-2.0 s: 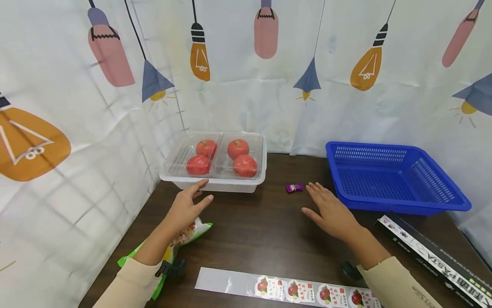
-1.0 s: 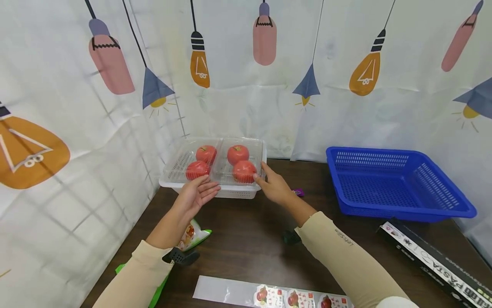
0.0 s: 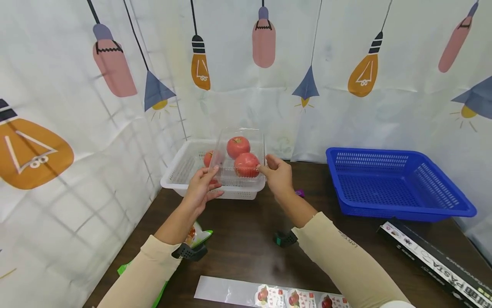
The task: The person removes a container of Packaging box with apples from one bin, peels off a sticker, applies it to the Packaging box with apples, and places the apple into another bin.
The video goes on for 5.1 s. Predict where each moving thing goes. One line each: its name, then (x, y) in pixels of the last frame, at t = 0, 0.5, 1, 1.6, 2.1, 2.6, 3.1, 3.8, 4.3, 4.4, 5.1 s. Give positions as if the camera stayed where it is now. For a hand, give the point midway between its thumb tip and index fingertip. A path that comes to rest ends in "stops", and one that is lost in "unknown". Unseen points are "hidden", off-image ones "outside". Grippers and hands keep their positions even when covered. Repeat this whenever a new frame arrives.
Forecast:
clear plastic box with two apples: (240, 157) (243, 164) (254, 179) (269, 208) (278, 226) (289, 221) (295, 221) (296, 227) (294, 225) stops
left hand: (208, 170) (213, 176) (214, 185) (222, 200) (231, 209) (240, 207) (250, 218) (254, 219) (251, 219) (251, 219) (235, 283)
right hand: (255, 161) (262, 164) (297, 158) (304, 182) (309, 221) (320, 225) (326, 229) (327, 242) (325, 235) (326, 234) (337, 273)

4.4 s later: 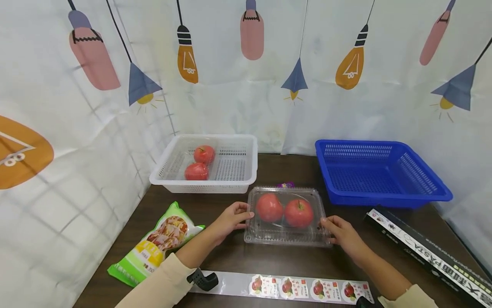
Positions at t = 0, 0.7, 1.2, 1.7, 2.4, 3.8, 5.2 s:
white backing strip of apple stickers: (280, 287) (280, 287) (285, 287) (284, 284) (279, 274) (273, 269) (279, 280)
apple label sticker: (264, 286) (264, 286) (264, 286) (266, 283) (279, 273) (276, 266) (289, 258)
left hand: (244, 213) (230, 275) (236, 289) (239, 284) (258, 268) (262, 258) (246, 273)
right hand: (316, 224) (327, 260) (330, 284) (325, 283) (290, 275) (272, 274) (287, 250)

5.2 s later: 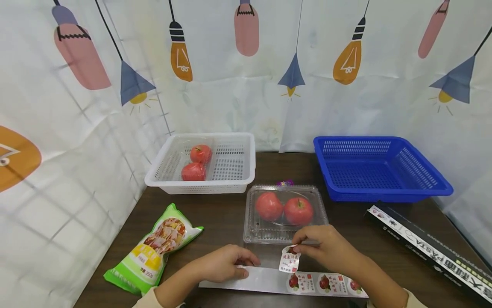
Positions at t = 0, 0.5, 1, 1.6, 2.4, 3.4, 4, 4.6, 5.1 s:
apple label sticker: (290, 258) (294, 226) (292, 211) (289, 209) (288, 211) stops
left hand: (246, 275) (239, 262) (239, 240) (245, 219) stops
right hand: (288, 251) (288, 215) (280, 202) (277, 203) (276, 207) (277, 209) (275, 197) (282, 195) (282, 205)

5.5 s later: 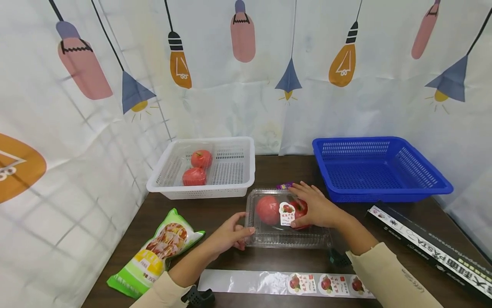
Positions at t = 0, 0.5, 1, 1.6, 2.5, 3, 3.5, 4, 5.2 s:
clear plastic box with two apples: (287, 217) (286, 218) (285, 219) (287, 226) (287, 222) (301, 207) (337, 184) (365, 168) (396, 159)
apple label sticker: (287, 214) (287, 214) (286, 215) (291, 217) (288, 211) (302, 195) (336, 170) (366, 155) (393, 148)
left hand: (244, 223) (238, 205) (238, 198) (237, 212) (252, 226) (256, 214) (286, 203) (316, 192) (315, 189)
right hand: (282, 208) (321, 209) (328, 254) (323, 224) (304, 220) (319, 197) (355, 175) (385, 164) (416, 149)

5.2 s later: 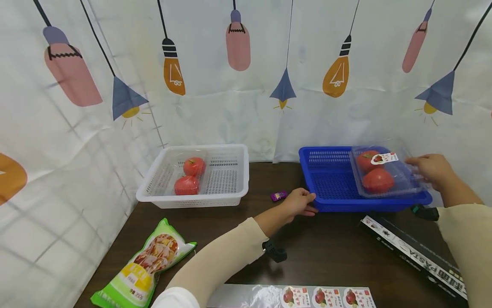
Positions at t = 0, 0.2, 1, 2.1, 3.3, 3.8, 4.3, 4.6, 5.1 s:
clear plastic box with two apples: (181, 173) (181, 173) (181, 173) (183, 172) (191, 173) (191, 171) (191, 171) (194, 164) (201, 160)
apple label sticker: (384, 158) (383, 160) (377, 166) stops
left hand: (309, 198) (308, 198) (294, 194) (171, 164) (162, 168) (162, 165) (163, 166) (163, 160) (166, 158)

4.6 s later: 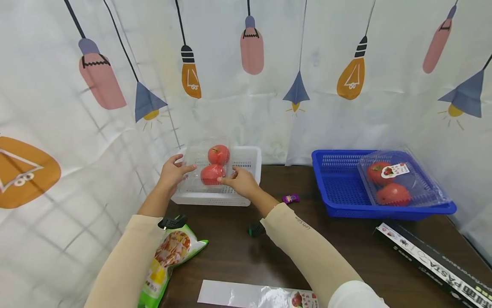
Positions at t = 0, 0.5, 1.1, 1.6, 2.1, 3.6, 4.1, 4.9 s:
clear plastic box with two apples: (208, 164) (215, 160) (222, 172) (228, 186) (237, 196) (264, 223) (271, 227) (281, 235)
left hand: (179, 160) (182, 157) (181, 151) (190, 155) (198, 165) (211, 203) (219, 218) (230, 233)
right hand: (217, 174) (224, 169) (236, 178) (246, 192) (258, 202) (300, 222) (312, 219) (322, 222)

